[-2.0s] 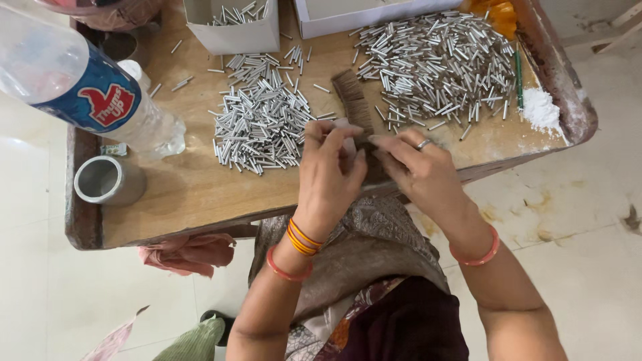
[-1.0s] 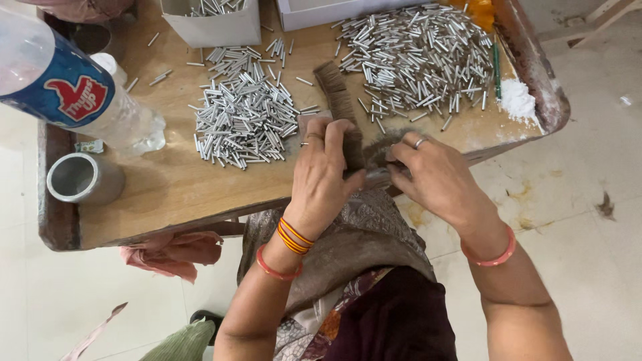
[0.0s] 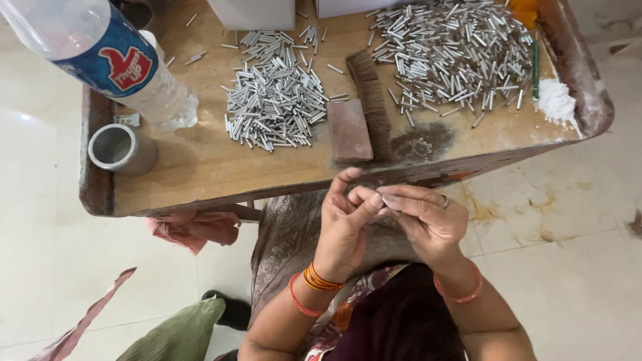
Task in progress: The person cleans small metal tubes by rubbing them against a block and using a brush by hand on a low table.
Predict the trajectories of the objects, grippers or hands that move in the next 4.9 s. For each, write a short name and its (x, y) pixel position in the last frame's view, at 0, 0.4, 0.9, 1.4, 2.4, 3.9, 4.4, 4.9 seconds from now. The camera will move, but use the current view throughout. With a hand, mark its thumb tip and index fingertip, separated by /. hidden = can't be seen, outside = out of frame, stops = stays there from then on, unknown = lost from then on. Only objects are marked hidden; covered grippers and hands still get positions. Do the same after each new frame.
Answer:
small silver metal tube: hidden hidden hidden (381, 199) (362, 198) (367, 204) stops
small tuft of brown bristles: (381, 197) (408, 162) (408, 164) (402, 195) (368, 197) (373, 198) stops
left hand: (376, 197)/(362, 170) (301, 156)/(300, 146) (300, 156)/(298, 153) (376, 203)/(354, 177) (353, 199)/(318, 183) (361, 206)/(373, 200) (368, 207)/(376, 203) (365, 209)/(375, 202)
right hand: (385, 206)/(388, 196) (419, 154)/(420, 153) (415, 159)/(416, 158) (400, 197)/(401, 194) (365, 206)/(366, 187) (384, 199)/(380, 193) stops

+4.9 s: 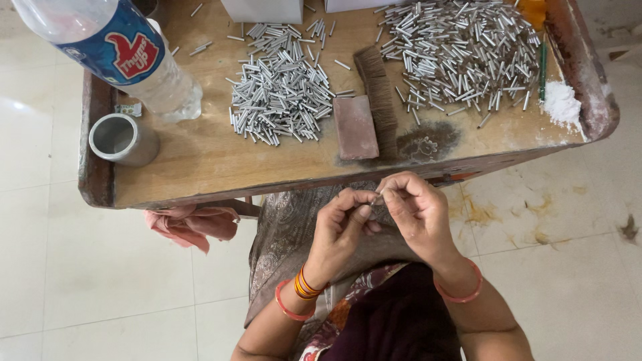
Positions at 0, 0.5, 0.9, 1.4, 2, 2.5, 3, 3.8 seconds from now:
left hand: (367, 207)/(377, 200) (368, 208)/(379, 202) (358, 207)/(362, 199) (365, 207)/(356, 187) (367, 207)/(349, 189) (386, 159)/(368, 113) (377, 157)/(357, 123) (389, 142)/(385, 129)
right hand: (386, 193)/(384, 195) (417, 177)/(414, 179) (398, 157)/(406, 157) (376, 211)/(378, 194) (377, 209)/(377, 197) (438, 124)/(418, 93) (423, 134)/(425, 93) (392, 145)/(398, 132)

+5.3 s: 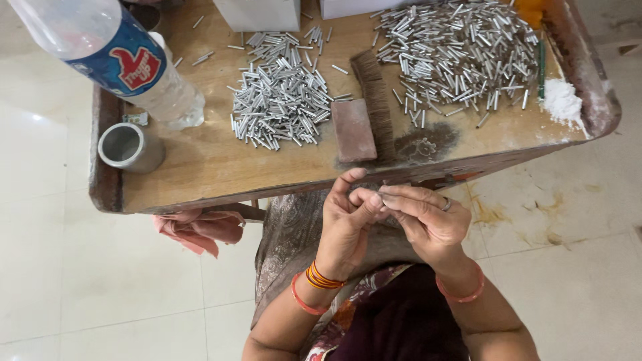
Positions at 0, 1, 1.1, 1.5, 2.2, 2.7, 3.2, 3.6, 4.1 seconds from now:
small silver metal tube: hidden (316, 148) (322, 151) (383, 195) (378, 196) (362, 197) (359, 202) (360, 202) hidden
small tuft of brown bristles: (381, 197) (412, 153) (415, 153) (398, 191) (393, 194) (367, 198) hidden hidden hidden
left hand: (373, 196)/(362, 171) (304, 148)/(302, 145) (314, 160)/(310, 158) (376, 201)/(368, 182) (369, 200)/(334, 184) (356, 198)/(318, 180) (352, 203)/(316, 180) (355, 204)/(323, 183) (381, 161)/(361, 116)
right hand: (389, 206)/(390, 198) (419, 146)/(420, 146) (419, 149)/(420, 148) (401, 191)/(400, 189) (388, 193)/(393, 188) (367, 204)/(367, 193) (372, 210)/(368, 193) (375, 204)/(366, 193) (428, 130)/(420, 96)

